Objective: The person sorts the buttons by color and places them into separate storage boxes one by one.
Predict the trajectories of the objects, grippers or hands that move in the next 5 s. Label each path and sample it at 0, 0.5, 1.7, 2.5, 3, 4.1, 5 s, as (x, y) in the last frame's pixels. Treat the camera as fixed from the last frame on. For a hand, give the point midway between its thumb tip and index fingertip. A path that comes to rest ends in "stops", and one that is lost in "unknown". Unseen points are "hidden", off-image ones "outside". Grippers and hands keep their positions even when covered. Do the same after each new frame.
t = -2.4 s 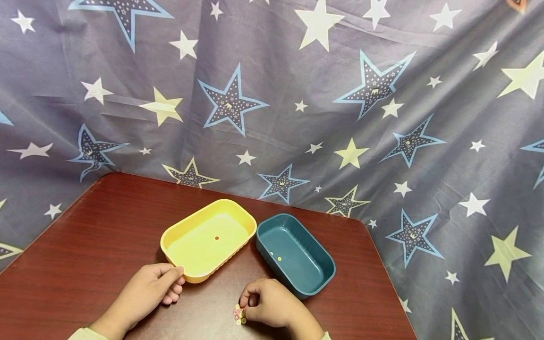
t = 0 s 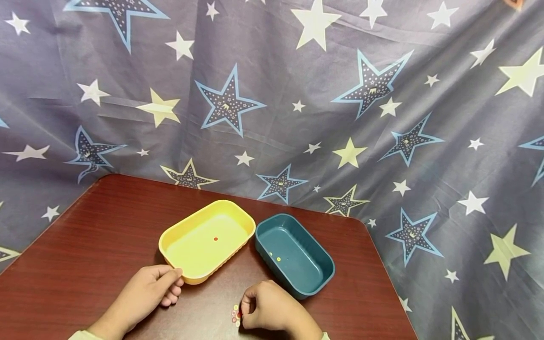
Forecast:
yellow button: hidden (244, 297) (271, 254) (281, 244) (278, 258) stops
right hand: (244, 315) (240, 296) (266, 252) (275, 243) (274, 247) unknown

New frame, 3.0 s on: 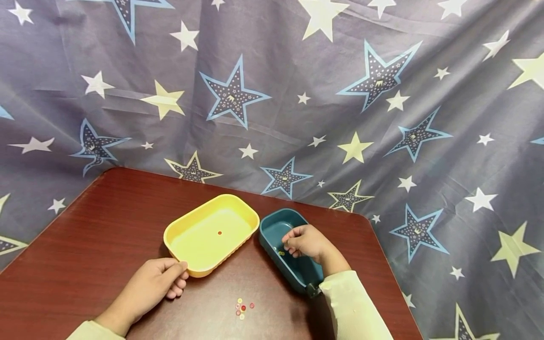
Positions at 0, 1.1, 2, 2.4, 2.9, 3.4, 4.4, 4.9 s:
yellow button: (241, 316) (241, 316) hidden hidden hidden hidden (250, 290) (253, 278)

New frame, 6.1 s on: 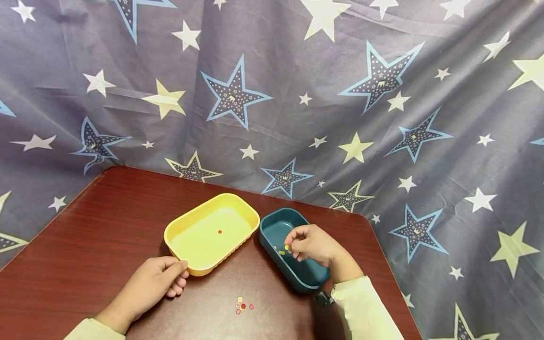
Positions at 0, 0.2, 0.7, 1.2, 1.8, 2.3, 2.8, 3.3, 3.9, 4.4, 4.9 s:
yellow button: (287, 247) (289, 247) (288, 248) (289, 263) stops
right hand: (282, 246) (284, 246) (283, 248) (283, 249) (281, 243) (269, 262) (256, 297) (246, 311) (249, 308) (249, 310) (250, 313)

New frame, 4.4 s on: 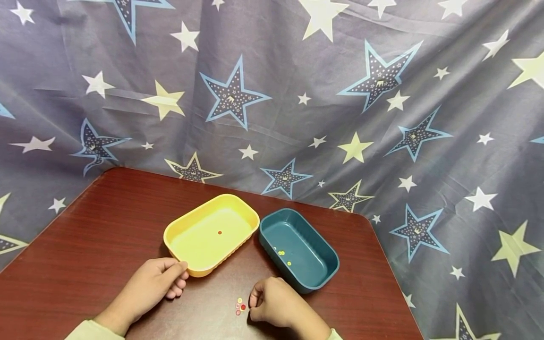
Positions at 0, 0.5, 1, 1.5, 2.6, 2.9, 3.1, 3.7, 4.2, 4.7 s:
pink button: hidden hidden hidden (251, 293) (244, 254) (239, 246) (237, 239) (228, 228) (223, 242) (223, 242)
right hand: (249, 311) (250, 314) (248, 308) (249, 294) (240, 254) (235, 245) (232, 238) (223, 227) stops

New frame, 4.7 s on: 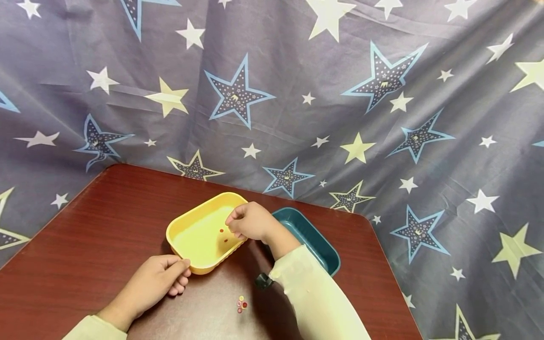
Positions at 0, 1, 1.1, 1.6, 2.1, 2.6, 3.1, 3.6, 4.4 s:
pinkish red button: (240, 311) (240, 311) (240, 311) hidden hidden hidden hidden hidden (240, 293)
right hand: (224, 226) (239, 266) (238, 275) (236, 301) (236, 304) (237, 304) (235, 306) (237, 307) (239, 294)

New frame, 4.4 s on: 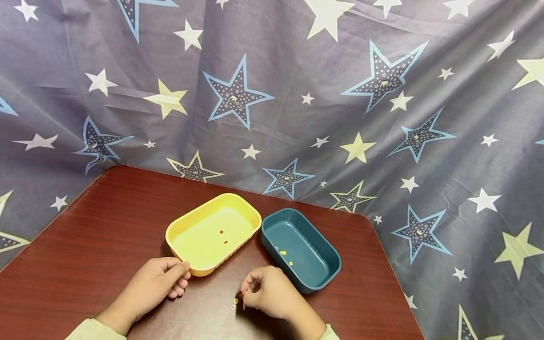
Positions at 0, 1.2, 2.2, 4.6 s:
pinkish red button: (241, 295) (252, 271) (251, 239) (233, 244)
right hand: (240, 296) (248, 271) (244, 237) (242, 238)

